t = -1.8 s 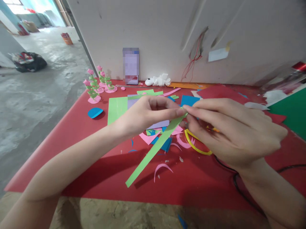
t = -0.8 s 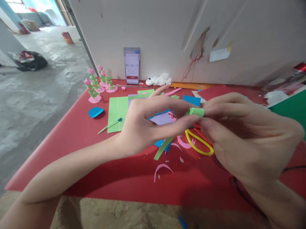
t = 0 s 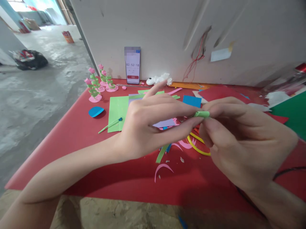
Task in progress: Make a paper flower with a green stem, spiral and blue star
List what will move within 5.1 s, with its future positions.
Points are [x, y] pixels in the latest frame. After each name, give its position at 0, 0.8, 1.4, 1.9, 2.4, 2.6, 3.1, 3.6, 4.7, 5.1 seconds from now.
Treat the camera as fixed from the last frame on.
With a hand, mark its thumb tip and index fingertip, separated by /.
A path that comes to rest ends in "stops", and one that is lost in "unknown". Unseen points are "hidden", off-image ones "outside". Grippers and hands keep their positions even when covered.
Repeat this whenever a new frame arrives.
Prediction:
green paper strip: [202, 114] [190, 141] [178, 142] [175, 133] [186, 137] [179, 131] [186, 137] [175, 125] [180, 130] [184, 133]
left hand: [196, 117]/[202, 127] [205, 110]/[205, 111] [192, 110]/[201, 107] [187, 111]/[196, 104] [194, 110]/[194, 109] [187, 112]/[194, 111] [187, 114]/[193, 104] [182, 110]/[197, 108] [186, 113]/[192, 104] [188, 111]/[192, 105]
right hand: [202, 118]/[202, 116] [196, 111]/[200, 107] [193, 112]/[194, 108] [190, 113]/[193, 107] [189, 113]/[195, 104] [190, 110]/[191, 104] [189, 111]/[190, 107] [186, 112]/[187, 106] stops

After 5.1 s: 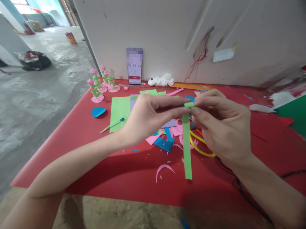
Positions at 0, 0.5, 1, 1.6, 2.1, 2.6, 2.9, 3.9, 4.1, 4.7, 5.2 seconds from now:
green paper strip: [186, 134] [181, 128] [182, 126] [192, 131] [183, 122] [187, 125] [196, 109] [185, 100] [182, 100] [188, 107] [173, 107]
left hand: [191, 112]/[195, 106] [190, 112]/[192, 108] [183, 110]/[193, 104] [190, 112]/[193, 106] [184, 114]/[192, 102] [192, 117]/[196, 109] [193, 114]/[199, 109] [168, 86]/[179, 89] [161, 92]/[181, 84] [183, 108]/[190, 109] [185, 108]/[189, 109]
right hand: [188, 111]/[191, 107] [188, 108]/[190, 109] [189, 108]/[190, 106] [188, 108]/[190, 104] [186, 109]/[186, 106] [191, 110]/[193, 106] [196, 110]/[202, 103] [195, 102]/[197, 96] [190, 106]/[190, 100] [187, 111]/[184, 103] [185, 113]/[188, 102]

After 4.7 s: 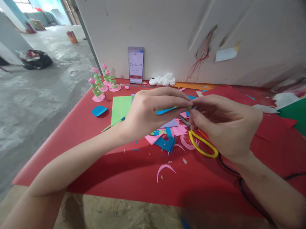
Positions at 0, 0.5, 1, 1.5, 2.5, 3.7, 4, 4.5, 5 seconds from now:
green paper strip: [191, 107] [175, 107] [176, 109] [188, 108] [184, 108] [188, 105] [188, 107] [190, 106] [184, 107]
left hand: [186, 108]/[193, 110] [187, 108]/[192, 109] [184, 108]/[185, 105] [185, 110]/[191, 106] [182, 107]/[193, 108] [183, 107]/[188, 106] [180, 106]/[191, 105] [188, 108]/[189, 113] [182, 101]/[187, 102]
right hand: [190, 111]/[187, 102] [188, 113]/[191, 102] [184, 108]/[184, 104] [190, 104]/[188, 110] [189, 106]/[189, 105] [190, 104]/[185, 107] [189, 106]/[187, 106] [195, 104]/[194, 102] [184, 108]/[180, 108]

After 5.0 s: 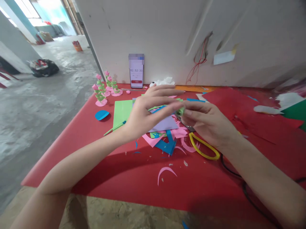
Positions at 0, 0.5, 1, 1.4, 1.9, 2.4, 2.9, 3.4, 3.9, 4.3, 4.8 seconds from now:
green paper strip: [181, 111] [176, 102] [180, 113] [170, 122] [189, 117] [197, 123] [201, 125] [196, 127] [196, 125] [186, 124] [183, 123]
left hand: [178, 105]/[183, 106] [166, 105]/[167, 111] [171, 121]/[180, 119] [169, 123]/[172, 120] [170, 123]/[178, 122] [176, 130]/[184, 131] [180, 131]/[188, 129] [180, 133]/[181, 129] [178, 139]/[182, 135] [178, 133]/[172, 129] [175, 128]/[183, 119]
right hand: [180, 111]/[177, 111] [181, 105]/[179, 108] [187, 116]/[181, 121] [179, 125]/[172, 127] [176, 131]/[172, 125] [176, 138]/[179, 135] [180, 143]/[182, 134] [174, 139]/[173, 129] [171, 141]/[181, 137] [166, 135]/[167, 129] [168, 131]/[181, 134]

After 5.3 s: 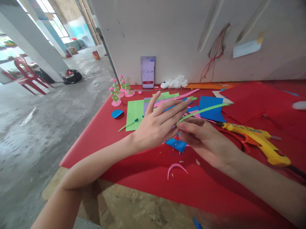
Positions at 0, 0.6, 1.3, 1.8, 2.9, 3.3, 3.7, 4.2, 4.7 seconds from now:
green paper strip: [192, 114] [191, 115] [197, 122] [189, 121] [192, 122] [195, 123] [188, 121] [194, 124] [181, 122]
left hand: [185, 125]/[190, 109] [181, 123]/[188, 108] [184, 131]/[196, 118] [182, 123]/[188, 119] [185, 126]/[188, 122] [186, 133]/[191, 130] [186, 127]/[184, 123] [185, 130]/[190, 127] [182, 123]/[181, 123]
right hand: [174, 128]/[189, 132] [172, 126]/[178, 128] [176, 132]/[176, 127] [173, 127]/[178, 128] [172, 127]/[176, 127] [174, 131]/[168, 124] [173, 126]/[172, 124] [172, 127]/[171, 126] [172, 127]/[171, 122]

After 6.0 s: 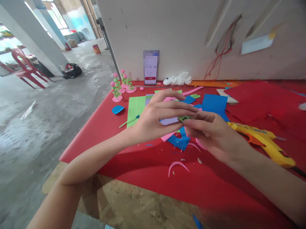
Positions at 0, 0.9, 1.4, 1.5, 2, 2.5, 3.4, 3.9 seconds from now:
green paper strip: [185, 119] [187, 126] [185, 114] [184, 113] [182, 118] [188, 120] [187, 121] [195, 117]
left hand: [189, 120]/[194, 117] [185, 131]/[201, 127] [186, 119]/[196, 114] [187, 117]/[195, 113] [189, 122]/[186, 119] [193, 127]/[199, 122] [196, 123]/[188, 121] [194, 124]/[200, 117]
right hand: [182, 121]/[182, 123] [182, 130]/[177, 122] [181, 120]/[177, 116] [179, 122]/[176, 116] [179, 121]/[177, 117] [185, 121]/[181, 122] [181, 124]/[181, 118] [183, 122]/[183, 120]

